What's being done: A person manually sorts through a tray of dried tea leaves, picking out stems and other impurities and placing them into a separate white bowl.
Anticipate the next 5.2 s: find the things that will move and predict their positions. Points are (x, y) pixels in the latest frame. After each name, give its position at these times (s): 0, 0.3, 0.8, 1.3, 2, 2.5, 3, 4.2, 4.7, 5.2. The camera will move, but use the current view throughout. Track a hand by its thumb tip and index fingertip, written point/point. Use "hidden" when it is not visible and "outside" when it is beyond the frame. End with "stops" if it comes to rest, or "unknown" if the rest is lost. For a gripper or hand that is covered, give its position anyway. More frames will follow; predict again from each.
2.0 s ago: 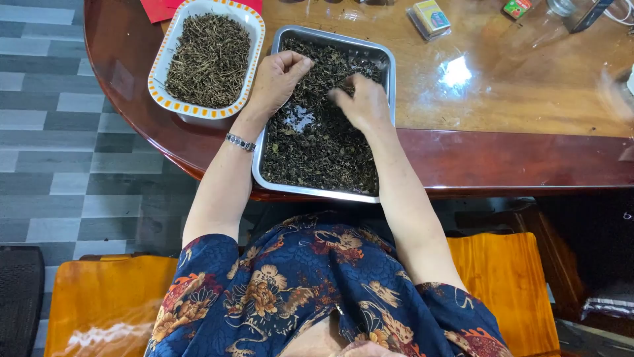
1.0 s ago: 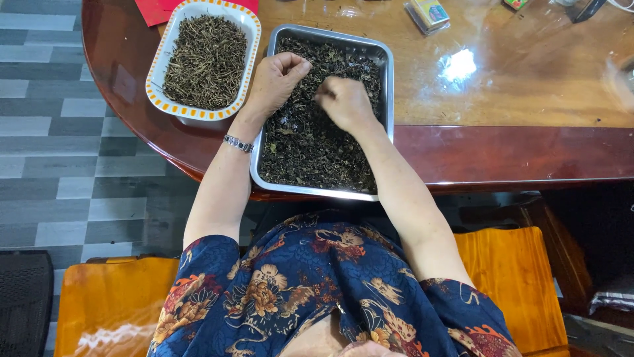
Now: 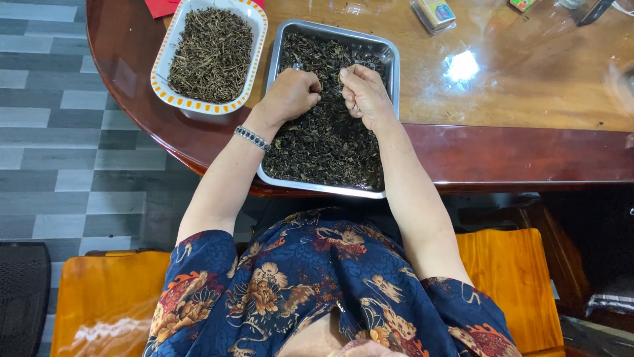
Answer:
left hand: (319, 95)/(322, 92) (320, 91)/(323, 91) (334, 89)/(333, 75) (330, 79)/(330, 79) (297, 62)/(294, 53) (303, 59)/(302, 54) (293, 36)/(295, 46) (331, 82)/(333, 77) (317, 57)/(314, 62) (311, 63)/(317, 56)
right hand: (340, 69)/(345, 78) (341, 69)/(346, 79) (336, 74)/(342, 83) (338, 71)/(341, 84) (293, 122)/(311, 118) (334, 91)/(338, 85) (308, 107)/(306, 106) (330, 88)/(333, 86) (316, 90)/(327, 80) (334, 80)/(334, 83)

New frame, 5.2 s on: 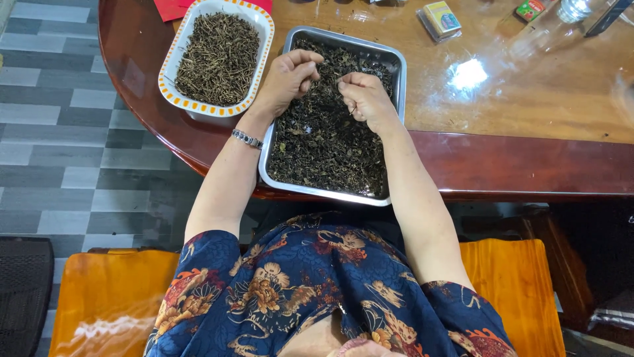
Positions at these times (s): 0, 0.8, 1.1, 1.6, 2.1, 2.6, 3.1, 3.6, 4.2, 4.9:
left hand: (316, 68)/(322, 61) (319, 85)/(314, 82) (306, 87)/(303, 92) (317, 84)/(318, 81) (325, 82)/(327, 75) (335, 86)/(332, 78) (309, 72)/(312, 64) (323, 69)/(326, 69) (312, 61)/(317, 61) (313, 61)/(317, 57)
right hand: (339, 86)/(339, 88) (357, 63)/(357, 81) (349, 82)/(348, 76) (338, 82)/(339, 77) (336, 81)/(337, 75) (344, 74)/(346, 79) (352, 83)/(348, 76) (332, 87)/(327, 84) (330, 74)/(329, 76) (308, 100)/(314, 96)

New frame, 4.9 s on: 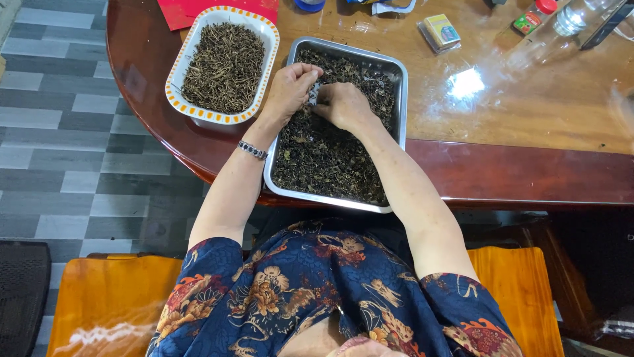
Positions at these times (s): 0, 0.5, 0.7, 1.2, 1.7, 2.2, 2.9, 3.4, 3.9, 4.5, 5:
left hand: (317, 71)/(321, 67) (324, 91)/(323, 89) (322, 97)/(321, 96) (325, 96)/(325, 96) (325, 99)/(322, 81) (263, 42)/(263, 34) (191, 76)/(181, 61) (180, 95)/(172, 71) (176, 82)/(172, 70) (176, 94)/(175, 85) (175, 97)/(173, 91)
right hand: (312, 109)/(317, 105) (335, 106)/(336, 102) (337, 104)/(338, 92) (316, 61)/(313, 53) (255, 51)/(258, 43) (383, 129)/(396, 110) (383, 136)/(398, 116) (381, 138)/(392, 122) (382, 134)/(391, 117) (383, 134)/(389, 117) (380, 147)/(381, 126)

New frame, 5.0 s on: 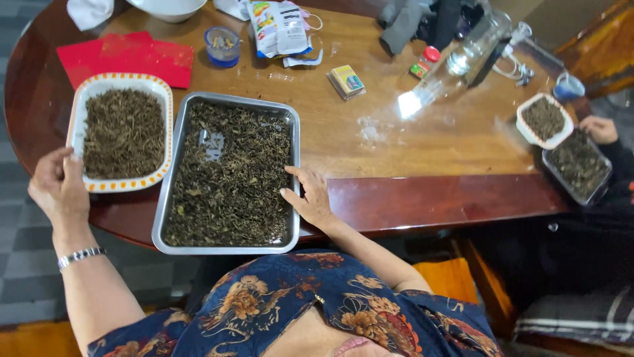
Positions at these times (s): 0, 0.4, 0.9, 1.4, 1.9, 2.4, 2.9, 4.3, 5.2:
left hand: (73, 159)/(71, 152) (69, 157)/(67, 148) (113, 103)/(102, 89) (242, 163)/(242, 152) (244, 159)/(243, 155) (235, 143)/(236, 138) (229, 140)/(235, 132) (224, 128)/(233, 127) (233, 151)/(235, 146)
right hand: (284, 191)/(285, 170) (284, 183)/(281, 166) (286, 155)/(295, 138) (259, 138)/(264, 134) (242, 129)/(246, 128) (259, 117)/(263, 124) (251, 149)/(255, 138) (244, 139)/(243, 139) (251, 164)/(250, 154)

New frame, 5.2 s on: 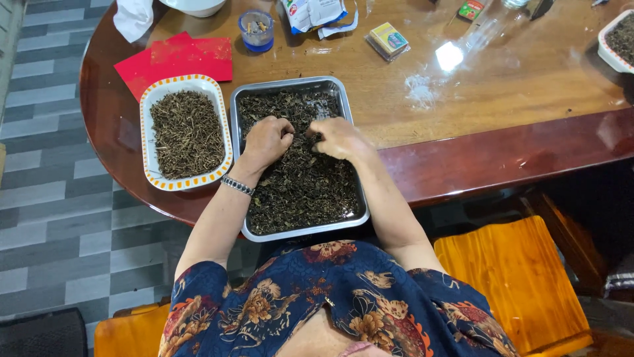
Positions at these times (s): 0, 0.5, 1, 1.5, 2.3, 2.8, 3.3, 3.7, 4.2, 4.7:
left hand: (291, 137)/(291, 132) (289, 121)/(290, 120) (289, 119)/(288, 121) (288, 116)/(286, 121) (290, 127)/(292, 128) (293, 124)/(293, 127) (299, 146)/(298, 137) (300, 150)/(300, 147) (282, 114)/(283, 121) (282, 116)/(280, 117)
right hand: (312, 147)/(309, 137) (316, 124)/(314, 120) (298, 140)/(299, 141) (316, 116)/(319, 118) (330, 110)/(324, 109) (289, 134)/(294, 138) (322, 119)/(316, 112) (321, 116)/(317, 120) (326, 121)/(318, 116) (315, 140)/(323, 138)

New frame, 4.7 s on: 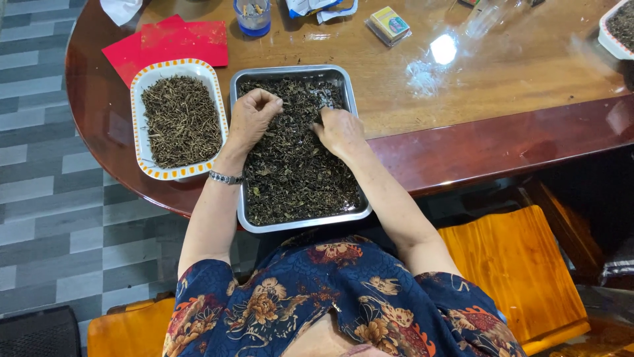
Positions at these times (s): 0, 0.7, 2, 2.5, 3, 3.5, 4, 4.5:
left hand: (282, 100)/(279, 101) (285, 106)/(284, 103) (280, 105)/(284, 98) (282, 107)/(286, 99) (288, 115)/(289, 108) (289, 118)/(291, 110) (292, 123)/(295, 118) (298, 139)/(298, 136)
right hand: (315, 127)/(323, 124) (321, 103)/(316, 113) (302, 129)/(297, 121) (312, 114)/(311, 113) (319, 116)/(314, 114) (307, 125)/(309, 121) (322, 109)/(324, 109) (329, 98)/(323, 112)

